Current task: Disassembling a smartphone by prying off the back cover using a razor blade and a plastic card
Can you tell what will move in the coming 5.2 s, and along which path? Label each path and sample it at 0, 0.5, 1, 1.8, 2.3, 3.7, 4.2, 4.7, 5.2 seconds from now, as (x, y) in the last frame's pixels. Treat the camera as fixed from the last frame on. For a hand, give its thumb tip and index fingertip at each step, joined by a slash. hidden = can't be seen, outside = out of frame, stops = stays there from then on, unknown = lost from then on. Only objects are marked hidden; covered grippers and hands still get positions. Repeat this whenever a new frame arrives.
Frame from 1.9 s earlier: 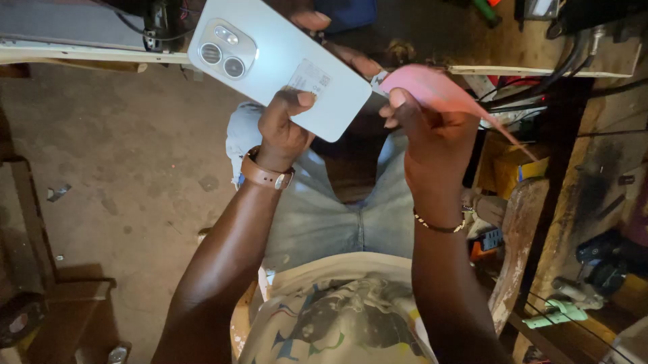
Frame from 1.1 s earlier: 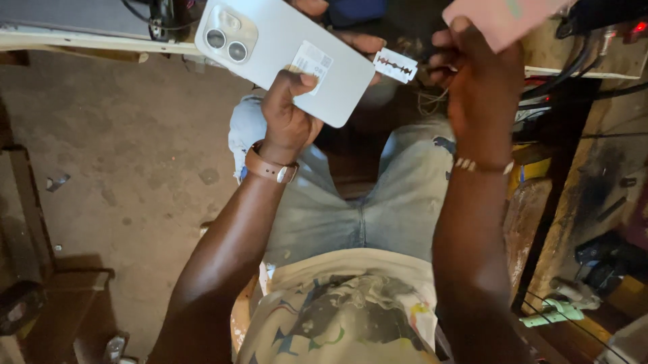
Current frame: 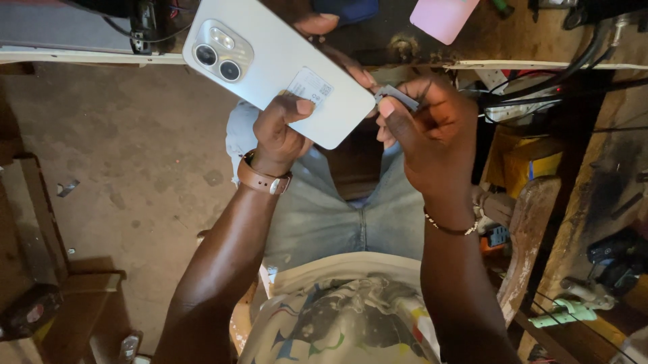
silver-white smartphone: (279, 71) (283, 73) (283, 66) (286, 69) (284, 68) (295, 87) (297, 96) (294, 85) (290, 80)
left hand: (306, 106)/(319, 98) (308, 108)/(346, 77) (315, 100)/(314, 64) (322, 100)/(324, 66) (318, 101)/(322, 66) (343, 108)/(338, 88) (349, 108)/(346, 78) (339, 110)/(334, 94) (338, 109)/(338, 47)
right hand: (383, 101)/(385, 109) (383, 104)/(386, 109) (388, 100)/(399, 85) (389, 98)/(392, 107) (383, 100)/(388, 115) (385, 94)/(393, 96) stops

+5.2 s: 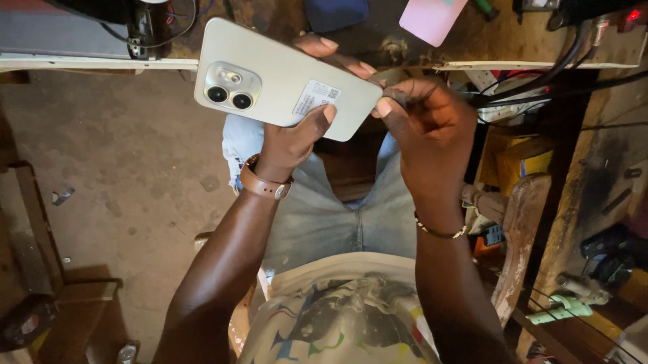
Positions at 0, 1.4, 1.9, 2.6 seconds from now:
silver-white smartphone: (287, 81) (276, 65) (310, 73) (323, 78)
pink plastic card: (435, 14) (411, 8) outside outside
double-edged razor blade: (395, 95) outside (403, 2) hidden
left hand: (334, 109)/(332, 49) (320, 86)/(309, 28) (350, 99)/(351, 57) (357, 108)/(363, 63)
right hand: (380, 101)/(390, 97) outside outside outside

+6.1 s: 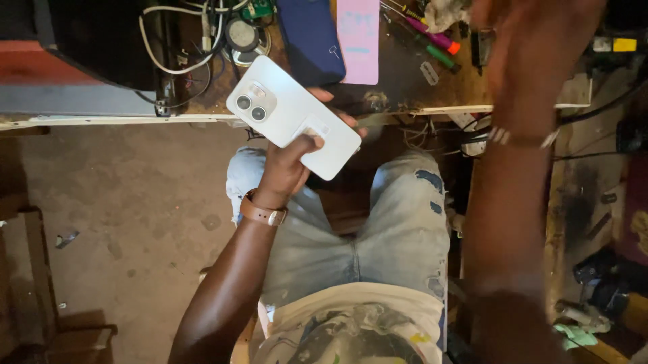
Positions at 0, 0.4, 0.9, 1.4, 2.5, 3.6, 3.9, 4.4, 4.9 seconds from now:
silver-white smartphone: (294, 117) (297, 118) (295, 121) (296, 118) (295, 119) (306, 125) stops
long thin metal pry tool: hidden (458, 114) (457, 131) (446, 142) (435, 144) (431, 150) (436, 146) (427, 137) (406, 107)
left hand: (323, 140)/(330, 100) (321, 142)/(332, 102) (319, 145)/(328, 99) (324, 145)/(331, 98) (325, 143)/(330, 101) (323, 148)/(339, 114) (327, 151)/(343, 120) (329, 154)/(348, 125) (325, 146)/(340, 114)
right hand: outside (480, 101)/(458, 105) (424, 142)/(427, 136) (386, 146)/(401, 140) (381, 142)/(388, 141) (380, 160)/(391, 154) (378, 163)/(387, 156) (375, 169)/(381, 161) (386, 142)/(392, 103)

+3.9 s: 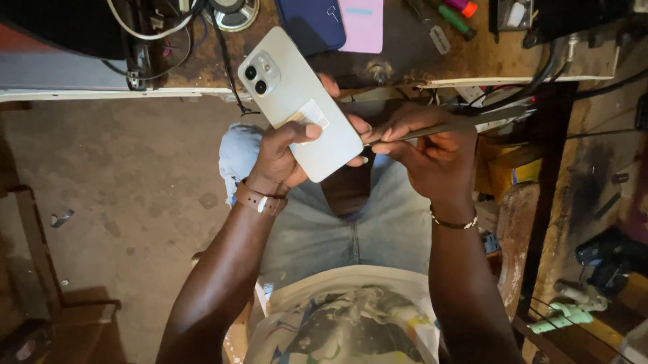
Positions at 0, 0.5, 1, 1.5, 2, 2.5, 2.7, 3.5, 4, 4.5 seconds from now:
silver-white smartphone: (301, 104) (303, 104) (299, 101) (277, 92) (274, 91) (275, 90) (272, 89) stops
pink plastic card: (361, 22) (361, 22) (361, 22) (361, 22) (375, 8) (488, 59) (471, 65) (454, 66) (453, 65) (447, 63)
long thin metal pry tool: (441, 127) (431, 116) (409, 81) (382, 53) (379, 48) (379, 38) (375, 39) (376, 49) stops
left hand: (318, 132)/(337, 96) (320, 136)/(343, 101) (316, 126)/(333, 88) (295, 117)/(307, 76) (295, 115)/(306, 72) (306, 111)/(305, 68) stops
right hand: (375, 145)/(385, 138) (371, 153)/(378, 143) (385, 122)/(392, 76) (392, 26)/(404, 24) (391, 9)/(407, 24) (396, 102)/(392, 134) (392, 113)/(402, 137) (370, 116)/(379, 155) (364, 112)/(377, 106) (362, 109)/(371, 107)

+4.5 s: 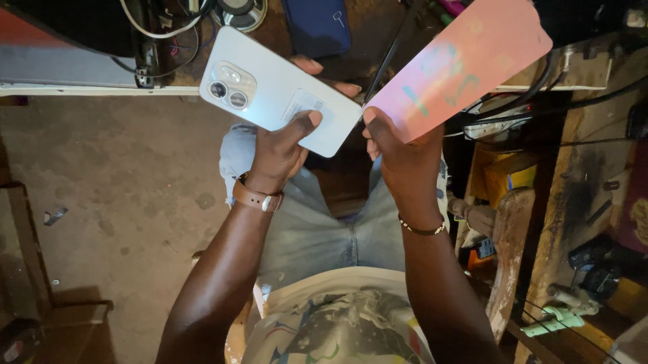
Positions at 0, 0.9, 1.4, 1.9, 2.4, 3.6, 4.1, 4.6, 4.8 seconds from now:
silver-white smartphone: (280, 92) (285, 93) (281, 93) (278, 90) (302, 159) (299, 216) (317, 235) (368, 254) (379, 312)
pink plastic card: (459, 70) (466, 70) (457, 71) (467, 79) (484, 177) (594, 278) (601, 304) outside outside
long thin metal pry tool: (389, 56) (390, 54) (386, 53) (384, 47) hidden (439, 171) (483, 202) (522, 230) (562, 264)
left hand: (318, 113)/(316, 73) (326, 115)/(320, 75) (320, 114)/(316, 74) (317, 113)/(313, 70) (351, 156)/(320, 113) (340, 239)/(326, 180) (367, 254)/(355, 202) (407, 278)/(407, 222) outside/(430, 261)
right hand: (368, 113)/(377, 111) (373, 105)/(383, 117) (368, 111)/(369, 126) (367, 111)/(367, 129) (387, 158)/(396, 152) (391, 149)/(404, 164) (409, 159)/(425, 175) unknown

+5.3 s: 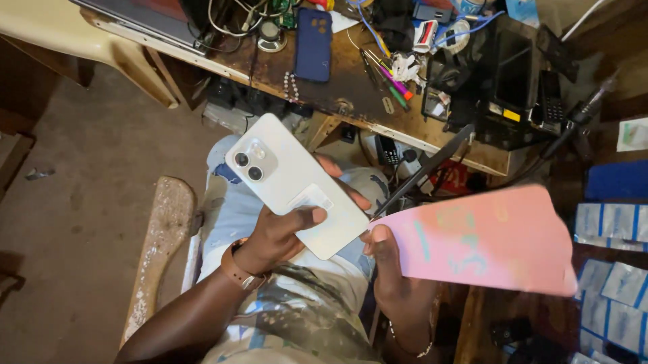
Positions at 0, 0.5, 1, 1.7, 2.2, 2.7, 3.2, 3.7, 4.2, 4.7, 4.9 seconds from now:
silver-white smartphone: (297, 186) (299, 190) (296, 190) (295, 189) (298, 187) (297, 186) (314, 206) (314, 214) (309, 216) (307, 194) (313, 158)
pink plastic card: (478, 240) (484, 276) (474, 265) (466, 251) (468, 246) (427, 241) (429, 273) (414, 277) (404, 272) (385, 234) (393, 190)
long thin metal pry tool: (423, 172) (428, 174) (418, 166) (416, 171) (417, 168) (401, 167) (415, 195) (400, 198) (401, 192) (412, 154) (417, 128)
left hand: (325, 212)/(337, 175) (329, 216)/(341, 181) (326, 212)/(334, 181) (325, 213)/(335, 182) (325, 212)/(336, 179) (314, 208)/(329, 176) (323, 227)/(347, 195) (323, 229)/(343, 199) (314, 229)/(334, 201) (314, 203)/(331, 179) (323, 164)/(335, 140)
right hand: (379, 231)/(371, 247) (383, 236)/(374, 247) (376, 233)/(369, 246) (376, 232)/(366, 248) (370, 242)/(367, 249) (379, 288)/(407, 219) (402, 221)/(386, 205) (404, 209)/(386, 213) (413, 193)/(406, 195) (411, 157)/(410, 160) (413, 125)/(413, 130)

